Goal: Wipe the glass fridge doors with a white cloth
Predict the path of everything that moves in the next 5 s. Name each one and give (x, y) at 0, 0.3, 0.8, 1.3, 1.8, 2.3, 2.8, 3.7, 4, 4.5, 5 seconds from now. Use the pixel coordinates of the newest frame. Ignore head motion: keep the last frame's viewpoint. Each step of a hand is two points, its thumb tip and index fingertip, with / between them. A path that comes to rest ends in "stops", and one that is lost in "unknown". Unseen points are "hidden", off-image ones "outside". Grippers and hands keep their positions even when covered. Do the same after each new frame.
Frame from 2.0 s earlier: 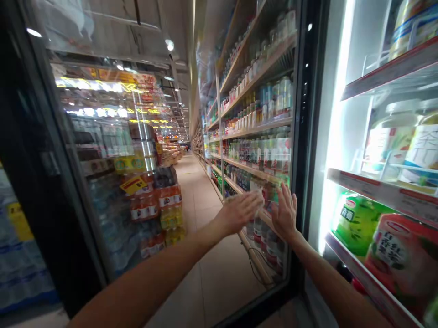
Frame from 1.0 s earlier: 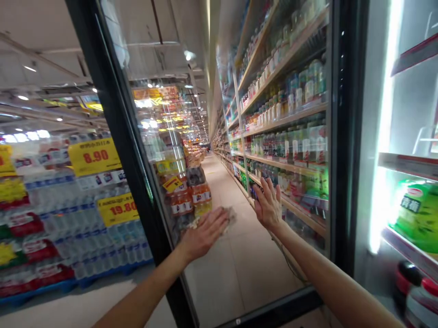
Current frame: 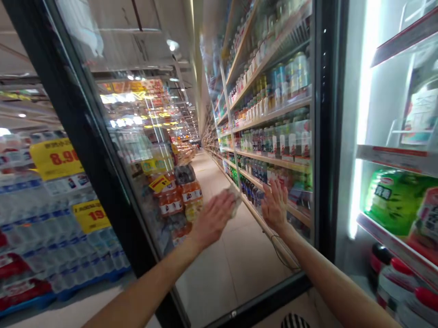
white cloth: (229, 202) (236, 181) (254, 184) (263, 194) (273, 176) (272, 171) (283, 174) (289, 177) (242, 191) (246, 182) (246, 179)
left hand: (226, 220)/(235, 208) (237, 203)/(245, 190) (252, 199)/(262, 187) (267, 199)/(278, 190) (273, 188)/(283, 179) (262, 194)/(264, 176) (216, 204)/(213, 186) stops
right hand: (263, 200)/(264, 185) (269, 203)/(272, 188) (276, 205)/(280, 189) (287, 204)/(290, 188) (294, 205)/(298, 189) (263, 190)/(267, 172) (276, 180)/(281, 165) (283, 180)/(289, 165) (245, 200)/(237, 188) (244, 193)/(238, 181) (244, 188)/(237, 176)

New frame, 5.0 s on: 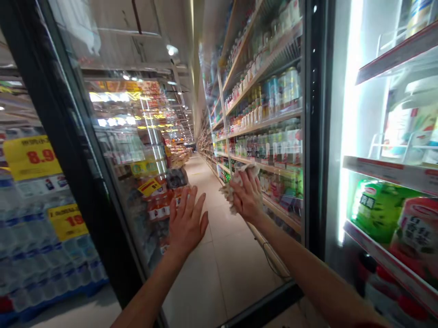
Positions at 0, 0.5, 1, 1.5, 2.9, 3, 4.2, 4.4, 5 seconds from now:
white cloth: (239, 184) (232, 179) (225, 175) (213, 164) (201, 136) (171, 153) (231, 163) (260, 152) (226, 188)
left hand: (206, 211)/(206, 192) (205, 211)/(206, 193) (189, 197)/(184, 177) (174, 188)/(168, 167) (152, 187)/(136, 163) (152, 185)/(135, 161) (178, 182)/(173, 159) (186, 187)/(185, 166) (203, 197)/(203, 179)
right hand: (237, 193)/(230, 182) (227, 190)/(221, 179) (226, 184)/(218, 173) (212, 174)/(202, 162) (198, 151)/(191, 132) (175, 169)/(162, 155) (231, 175)/(223, 162) (250, 165)/(249, 148) (228, 198)/(218, 186)

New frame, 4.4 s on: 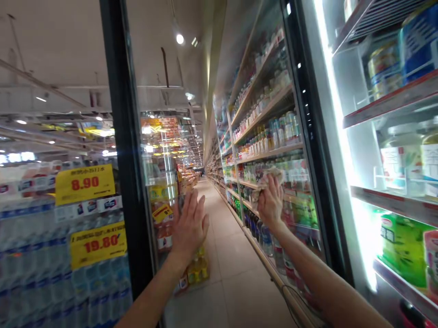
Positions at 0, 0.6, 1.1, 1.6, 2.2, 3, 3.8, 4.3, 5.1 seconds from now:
white cloth: (269, 183) (241, 216) (249, 227) (250, 237) (274, 221) (251, 208) (254, 174) (195, 178) (195, 182)
left hand: (207, 215)/(207, 197) (221, 225)/(221, 207) (227, 234)/(230, 219) (228, 247)/(232, 232) (240, 247)/(245, 230) (230, 237)/(233, 219) (198, 231)/(196, 212) (178, 232)/(174, 212) (204, 188)/(201, 168)
right hand: (261, 195)/(260, 180) (243, 226)/(233, 214) (253, 235)/(244, 224) (252, 248)/(244, 236) (273, 232)/(267, 219) (251, 217)/(243, 203) (248, 186)/(245, 171) (196, 189)/(186, 174) (248, 182)/(249, 166)

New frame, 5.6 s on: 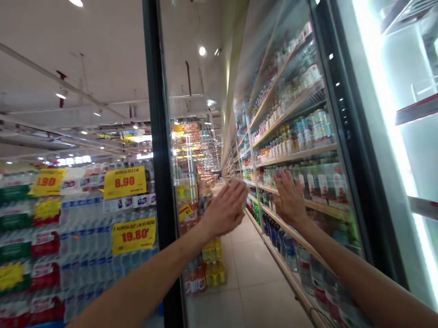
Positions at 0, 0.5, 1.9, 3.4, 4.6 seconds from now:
white cloth: (234, 193) (247, 223) (247, 241) (238, 211) (281, 279)
left hand: (240, 207)/(246, 187) (246, 237)/(259, 220) (245, 255)/(262, 245) (243, 231)/(253, 216) (288, 294)/(297, 279)
right hand: (274, 194)/(275, 176) (276, 198)/(277, 181) (282, 211)/(280, 194) (285, 218)/(283, 201) (321, 265)/(320, 245)

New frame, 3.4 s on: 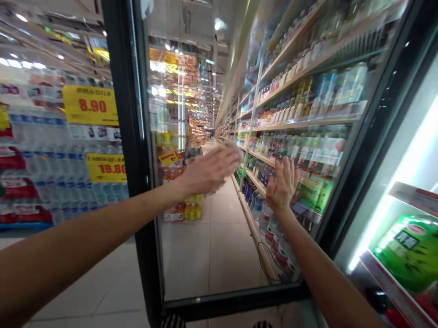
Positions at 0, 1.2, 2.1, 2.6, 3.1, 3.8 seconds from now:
white cloth: (226, 160) (249, 225) (298, 208) (306, 180) (276, 138) (246, 160)
left hand: (226, 182)/(241, 169) (251, 236)/(263, 227) (302, 217)/(312, 210) (308, 186)/(320, 177) (279, 157)/(290, 140) (244, 169)/(259, 155)
right hand: (272, 178)/(277, 161) (286, 221)/(293, 207) (313, 232)/(319, 217) (306, 224)/(314, 210) (290, 197)/(300, 182) (277, 195)/(287, 180)

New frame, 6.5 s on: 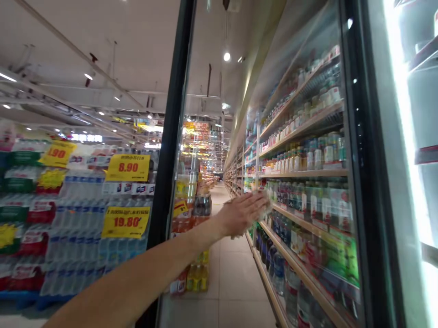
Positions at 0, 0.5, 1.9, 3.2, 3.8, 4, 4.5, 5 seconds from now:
white cloth: (259, 203) (245, 179) (222, 191) (288, 207) (310, 228) (246, 247) (246, 263) (253, 278)
left hand: (255, 208)/(267, 194) (250, 192)/(257, 176) (228, 211)/(233, 196) (214, 232)/(211, 209) (223, 251)/(222, 229) (225, 258)/(225, 236) (225, 271)/(227, 250) (217, 282)/(223, 261)

